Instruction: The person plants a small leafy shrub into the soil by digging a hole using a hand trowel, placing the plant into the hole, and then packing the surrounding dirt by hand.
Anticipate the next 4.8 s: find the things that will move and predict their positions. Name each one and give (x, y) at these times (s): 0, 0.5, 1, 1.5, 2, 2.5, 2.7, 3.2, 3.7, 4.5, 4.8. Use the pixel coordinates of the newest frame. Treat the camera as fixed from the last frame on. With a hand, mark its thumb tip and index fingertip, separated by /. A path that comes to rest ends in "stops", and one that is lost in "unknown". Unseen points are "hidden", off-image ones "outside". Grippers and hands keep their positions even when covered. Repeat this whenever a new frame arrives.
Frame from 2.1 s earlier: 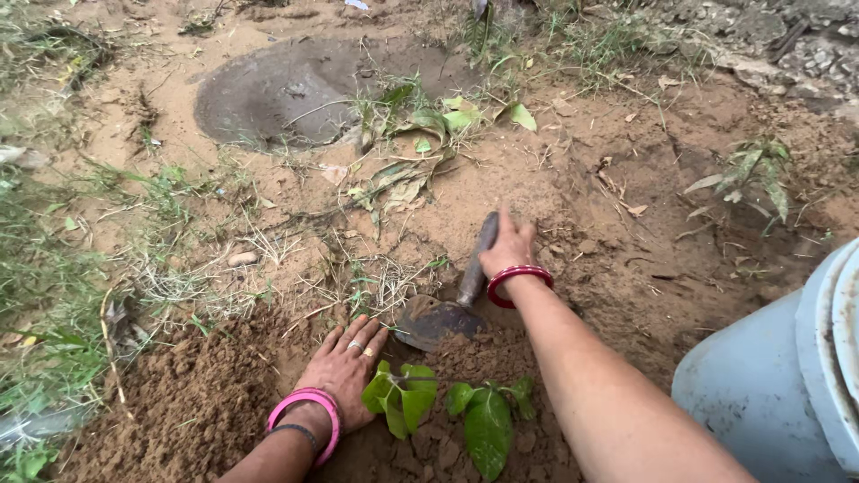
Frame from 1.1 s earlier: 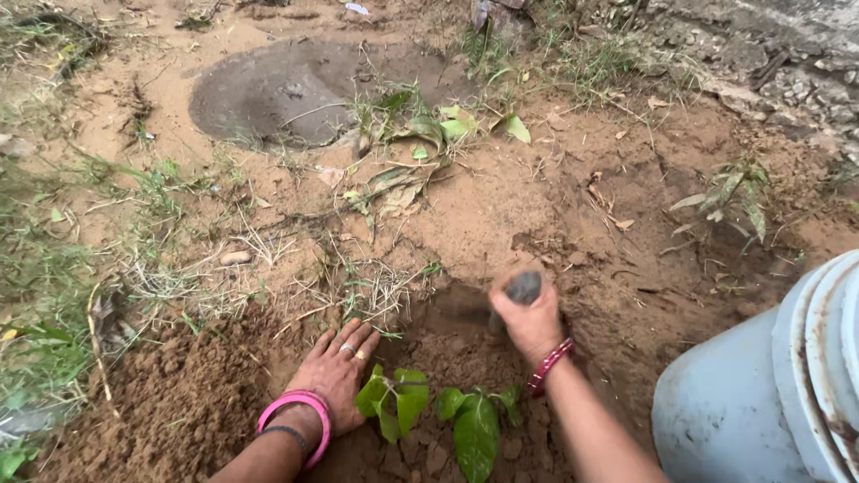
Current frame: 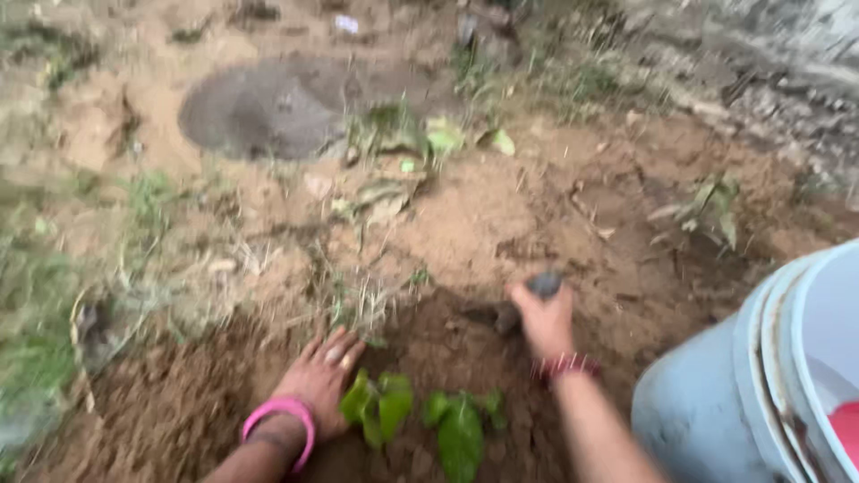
hand trowel with grey handle: (523, 301) (516, 312) (536, 337) (569, 331) (605, 334) (596, 342) (574, 400) (581, 373) (595, 369) (522, 396) (450, 445)
left hand: (360, 402)/(358, 339) (360, 397)/(357, 335) (365, 394)/(358, 332) (356, 396)/(355, 332) (345, 405)/(356, 334) stops
right hand: (511, 282)/(524, 280) (486, 309)/(498, 303) (512, 326)/(526, 321) (538, 310)/(556, 309) (592, 298)/(627, 314) (558, 324)/(570, 351) (536, 357)/(551, 389) (543, 364)/(568, 400) (554, 370)/(582, 404) (488, 413)/(515, 438) outside/(432, 465)

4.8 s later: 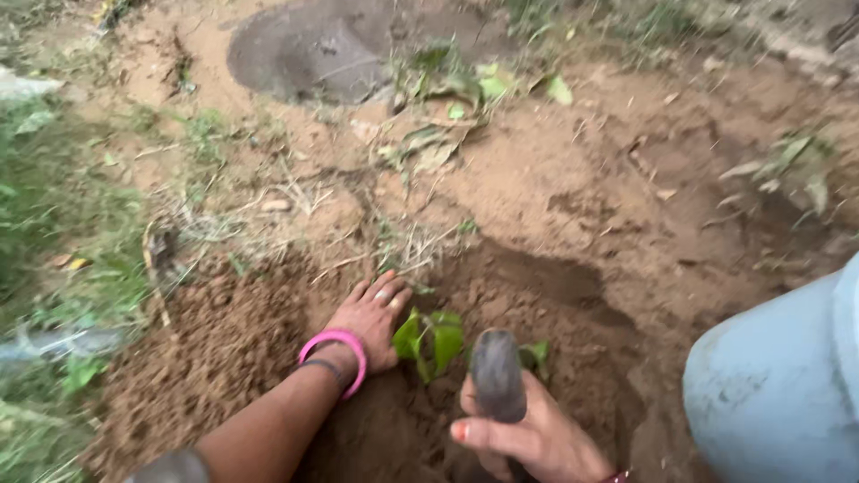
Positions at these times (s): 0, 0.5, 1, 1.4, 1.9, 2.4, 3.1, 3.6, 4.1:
hand trowel with grey handle: (499, 396) (553, 403) (516, 418) (477, 439) (545, 437) (562, 423) (524, 415) (538, 364) (472, 372)
left hand: (390, 351)/(404, 289) (395, 350)/(409, 287) (411, 342)/(407, 285) (398, 349)/(403, 292) (398, 348)/(408, 291) (399, 344)/(408, 288) (392, 348)/(405, 293) (401, 338)/(406, 293) (402, 340)/(408, 292)
right hand: (464, 431)/(479, 413) (539, 431)/(525, 416) (486, 418)/(488, 411) (441, 436)/(456, 436) (526, 455)/(529, 441) (546, 439)/(548, 398) (494, 426)/(508, 405) (513, 352)/(523, 357) (444, 360)/(458, 366)

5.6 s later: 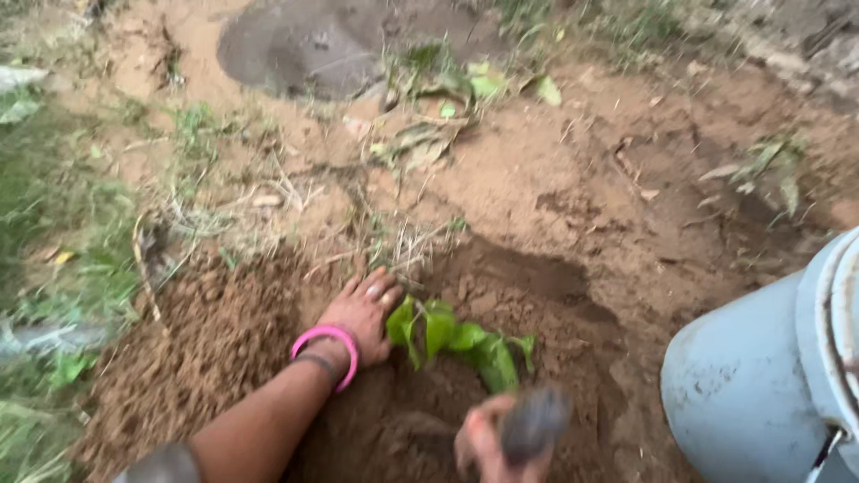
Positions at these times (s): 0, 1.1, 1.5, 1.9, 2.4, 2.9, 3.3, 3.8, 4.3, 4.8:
hand trowel with grey handle: (517, 432) (591, 431) (627, 431) (587, 432) (651, 478) (634, 481) (511, 413) (506, 390) (645, 334) (587, 287)
left hand: (389, 339)/(399, 287) (449, 385)/(425, 352) (483, 427)/(442, 389) (450, 379)/(434, 372) (432, 375)/(428, 340) (426, 376)/(426, 325) (433, 341)/(431, 328) (433, 335)/(426, 323) (457, 304)/(451, 281) (452, 310)/(458, 287)
right hand: (470, 421)/(480, 419) (564, 431)/(561, 421) (622, 454)/(602, 433) (573, 448)/(572, 423) outside/(632, 478) (580, 464)/(599, 461) (472, 393)/(490, 405) (489, 389)/(501, 383) (587, 303)/(614, 309) (548, 269)/(564, 282)

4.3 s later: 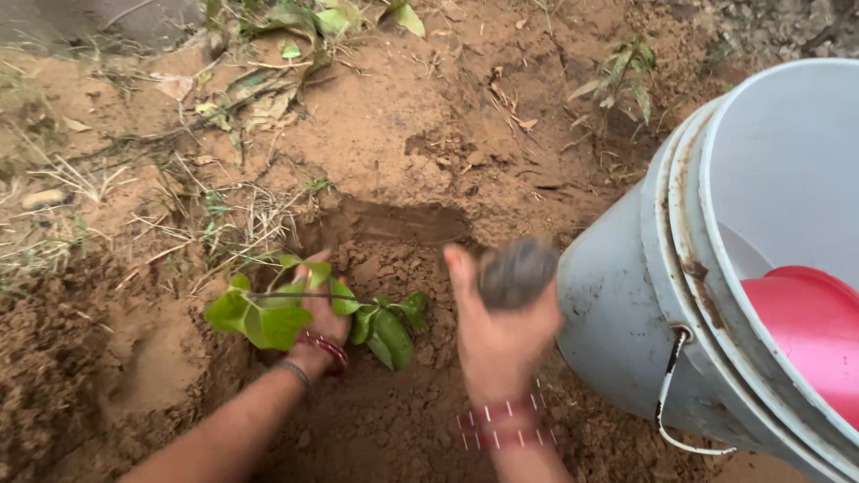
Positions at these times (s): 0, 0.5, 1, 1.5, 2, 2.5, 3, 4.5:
hand trowel with grey handle: (513, 284) (465, 238) (475, 248) (510, 277) (447, 355) (421, 349) (408, 378) (523, 258)
left hand: (339, 283)/(328, 259) (343, 289)/(346, 262) (335, 283)/(342, 268) (359, 282)/(353, 278) (353, 341)/(350, 327) (329, 353)/(326, 346) (330, 320)/(334, 306) (342, 372)/(332, 346)
right hand: (449, 263)/(479, 263) (421, 227)/(441, 238) (428, 253)/(450, 257) (463, 278)/(485, 291) (426, 370)/(434, 347) (399, 389)/(405, 367) (370, 391)/(382, 377) (479, 251)/(515, 248)

